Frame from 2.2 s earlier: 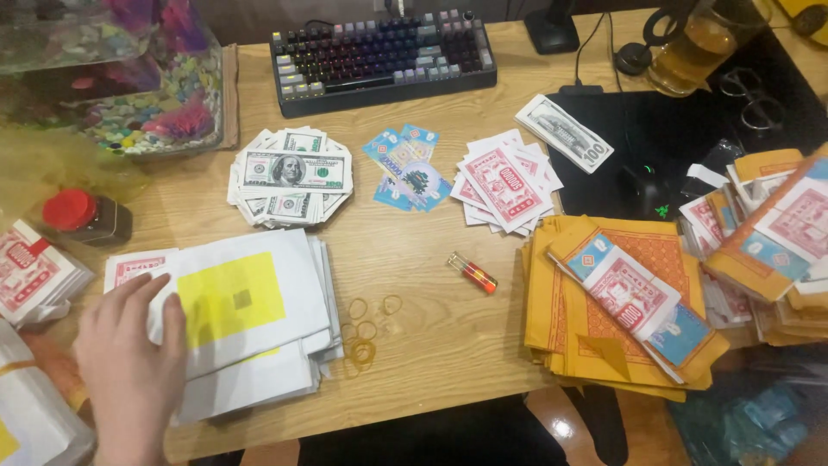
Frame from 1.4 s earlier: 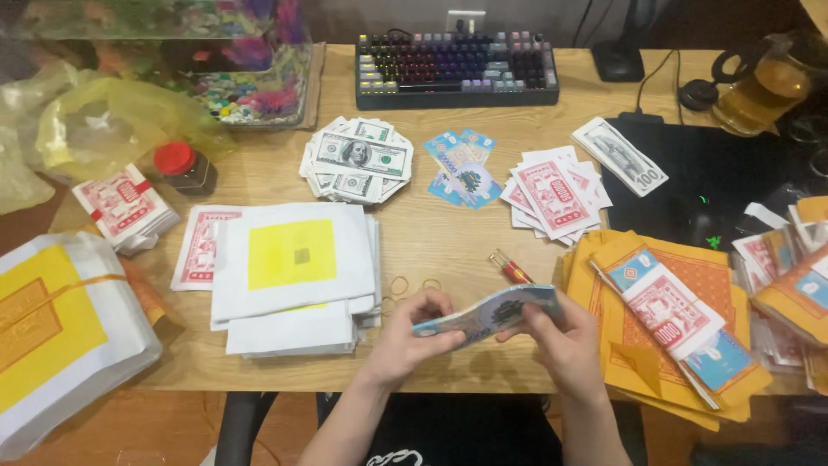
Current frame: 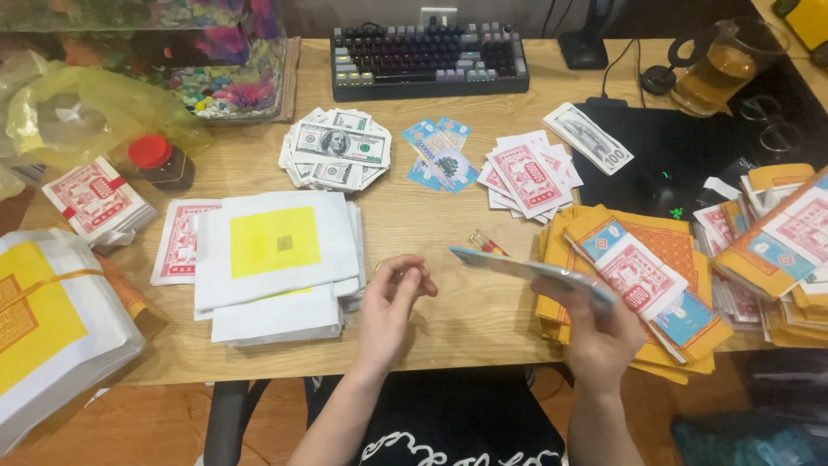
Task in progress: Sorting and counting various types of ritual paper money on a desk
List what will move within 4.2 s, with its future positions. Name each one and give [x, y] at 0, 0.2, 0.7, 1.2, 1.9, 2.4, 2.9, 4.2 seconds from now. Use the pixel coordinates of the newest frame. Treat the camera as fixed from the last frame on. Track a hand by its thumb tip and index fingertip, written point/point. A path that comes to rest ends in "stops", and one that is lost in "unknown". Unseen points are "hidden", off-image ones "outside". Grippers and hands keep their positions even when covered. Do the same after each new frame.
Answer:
thick stack of blue ritual banknotes: [534, 274] [445, 299] [460, 328] [482, 327] [487, 340] [487, 341] [485, 331] [480, 335]
left hand: [417, 273]/[422, 266] [411, 280]/[451, 269] [458, 297]/[478, 312] [481, 334]/[496, 324] [477, 337]/[499, 327] [478, 340]/[498, 330] stops
right hand: [572, 296]/[567, 285] [476, 347]/[463, 323] [474, 305]/[465, 279] [492, 332]/[486, 320] [500, 341]/[490, 327] [497, 345]/[487, 329] [501, 332]/[496, 320] [491, 341]/[480, 330]

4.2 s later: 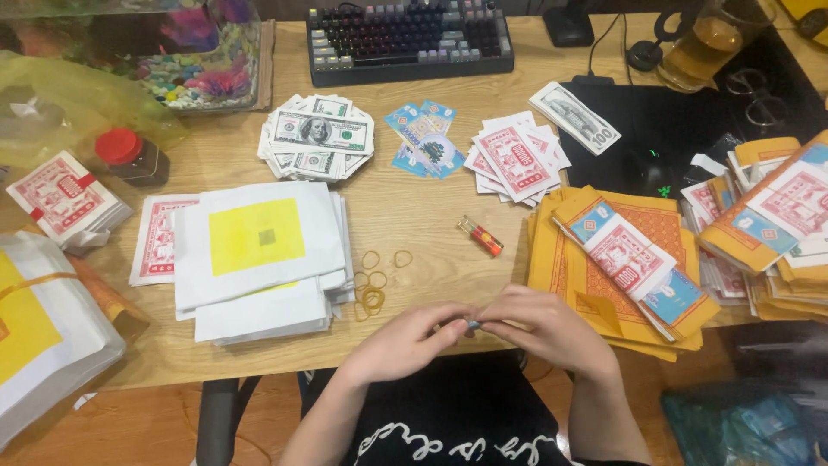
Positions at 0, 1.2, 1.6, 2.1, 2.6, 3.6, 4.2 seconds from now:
thick stack of blue ritual banknotes: [472, 325] [474, 334] [474, 328] [488, 299] [572, 272] [439, 371] [432, 332]
left hand: [467, 325]/[484, 318] [466, 333]/[484, 326] [466, 328]/[483, 319] [449, 303]/[474, 304] [363, 355]/[372, 337] [431, 372]/[453, 346] [435, 354]/[448, 324]
right hand: [484, 331]/[472, 320] [486, 342]/[475, 331] [484, 333]/[475, 324] [522, 288]/[518, 271] [625, 264]/[625, 252] [461, 336]/[440, 347] [493, 197]/[478, 152]

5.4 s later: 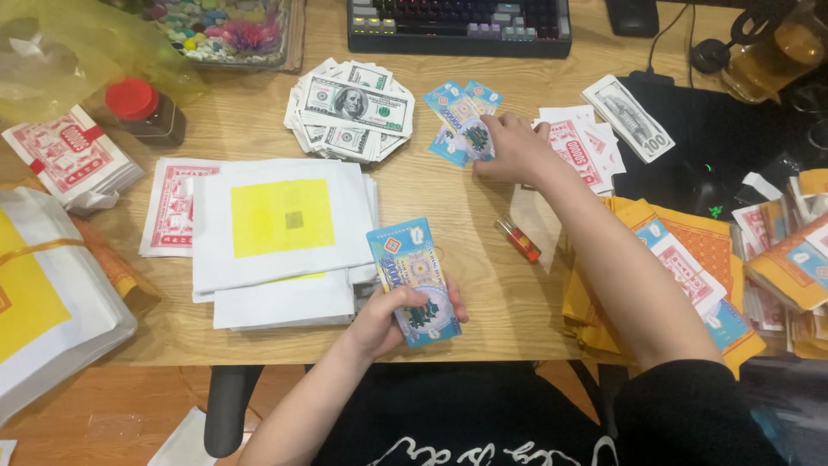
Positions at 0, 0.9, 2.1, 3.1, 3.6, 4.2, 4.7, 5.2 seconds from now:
thick stack of blue ritual banknotes: [414, 281] [466, 297] [459, 293] [437, 281] [448, 286] [453, 284] [462, 297] [454, 285]
small batch of blue ritual banknotes: hidden hidden [531, 290] [510, 284] [500, 280] [521, 289] [554, 282] [508, 304]
left hand: [427, 304]/[446, 283] [488, 273]/[490, 273] [479, 266]/[472, 265] [477, 267]/[461, 261] [486, 265]/[468, 265] [475, 267]/[474, 264] [489, 279]/[481, 272] [485, 282]/[475, 276]
right hand: [470, 167]/[482, 120] [482, 299]/[494, 264] [514, 289]/[521, 272] [498, 283]/[501, 271] [488, 286]/[495, 265] [502, 280]/[519, 261] [550, 276]/[548, 263] [486, 310]/[495, 278]

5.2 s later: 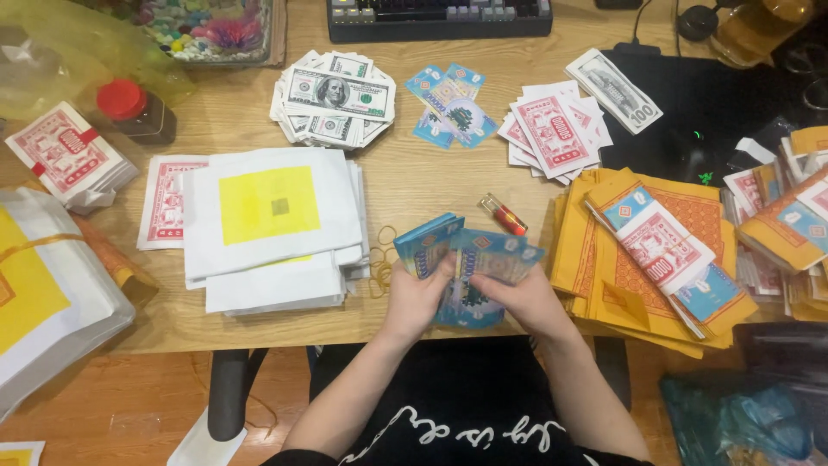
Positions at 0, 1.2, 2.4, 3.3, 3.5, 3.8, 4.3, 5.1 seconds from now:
thick stack of blue ritual banknotes: [431, 256] [439, 270] [451, 272] [407, 244] [407, 244] [417, 247] [416, 260] [409, 256]
small batch of blue ritual banknotes: [489, 274] [526, 276] [564, 231] [476, 83] [460, 99] [452, 103] [443, 105] [443, 105]
left hand: [459, 250]/[453, 247] [446, 242]/[464, 251] [473, 264]/[471, 251] [414, 224]/[423, 220] [420, 226]/[428, 221] [437, 235]/[431, 220] [437, 243]/[430, 227] [458, 256]/[441, 231]
right hand: [467, 281]/[476, 250] [521, 278]/[501, 256] [528, 233]/[520, 207] [507, 85]/[517, 82] [487, 90]/[490, 91] [482, 85]/[498, 74] [427, 259]/[430, 222] [451, 266]/[463, 234]

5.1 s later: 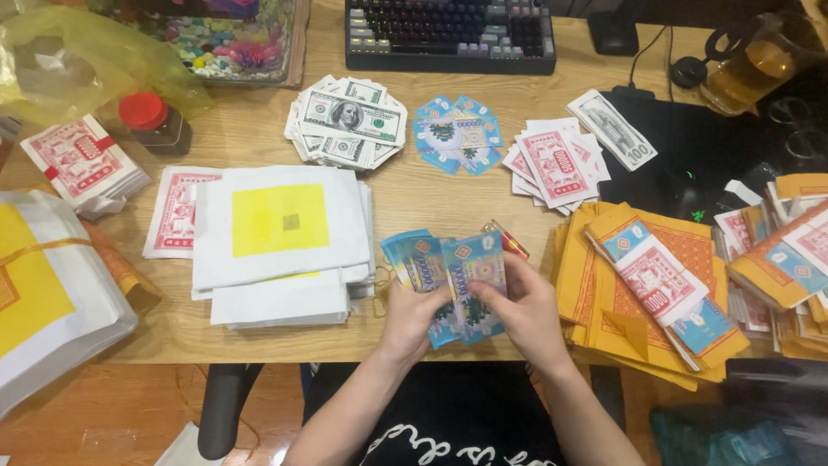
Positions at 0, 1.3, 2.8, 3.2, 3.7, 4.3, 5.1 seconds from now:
thick stack of blue ritual banknotes: [420, 278] [433, 283] [455, 291] [456, 301] [442, 293] [425, 278] [417, 277]
small batch of blue ritual banknotes: [474, 282] [505, 279] [509, 288] [529, 261] [533, 249] [477, 126] [455, 142]
left hand: [469, 280]/[452, 255] [450, 256]/[456, 257] [499, 284]/[493, 260] [482, 291]/[477, 278] [470, 288]/[463, 263] [436, 257]/[440, 253] [440, 259]/[428, 244]
right hand: [463, 291]/[475, 260] [495, 263]/[497, 262] [499, 280]/[493, 250] [513, 262]/[515, 232] [510, 243]/[507, 218] [491, 145]/[491, 130] [437, 164]/[428, 168]

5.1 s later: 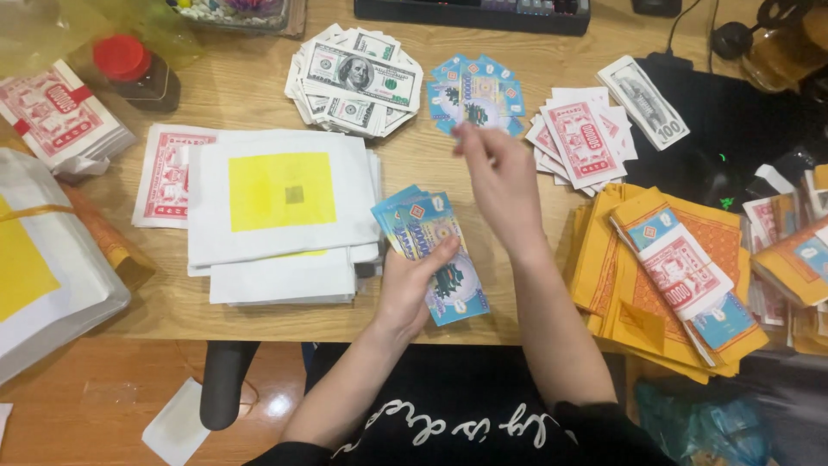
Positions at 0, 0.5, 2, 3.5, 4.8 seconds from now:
thick stack of blue ritual banknotes: [432, 255] [436, 253] [430, 257] [444, 261] [461, 278]
small batch of blue ritual banknotes: hidden [495, 222] [483, 262] [493, 261] [570, 253]
left hand: [460, 238]/[444, 219] [449, 231]/[448, 224] [475, 253]/[449, 234] [468, 239]/[461, 229] [485, 249]/[483, 252]
right hand: [464, 132]/[451, 135] [496, 215]/[495, 208] [475, 261]/[480, 235] [487, 253]/[495, 239] [574, 246]/[568, 212]

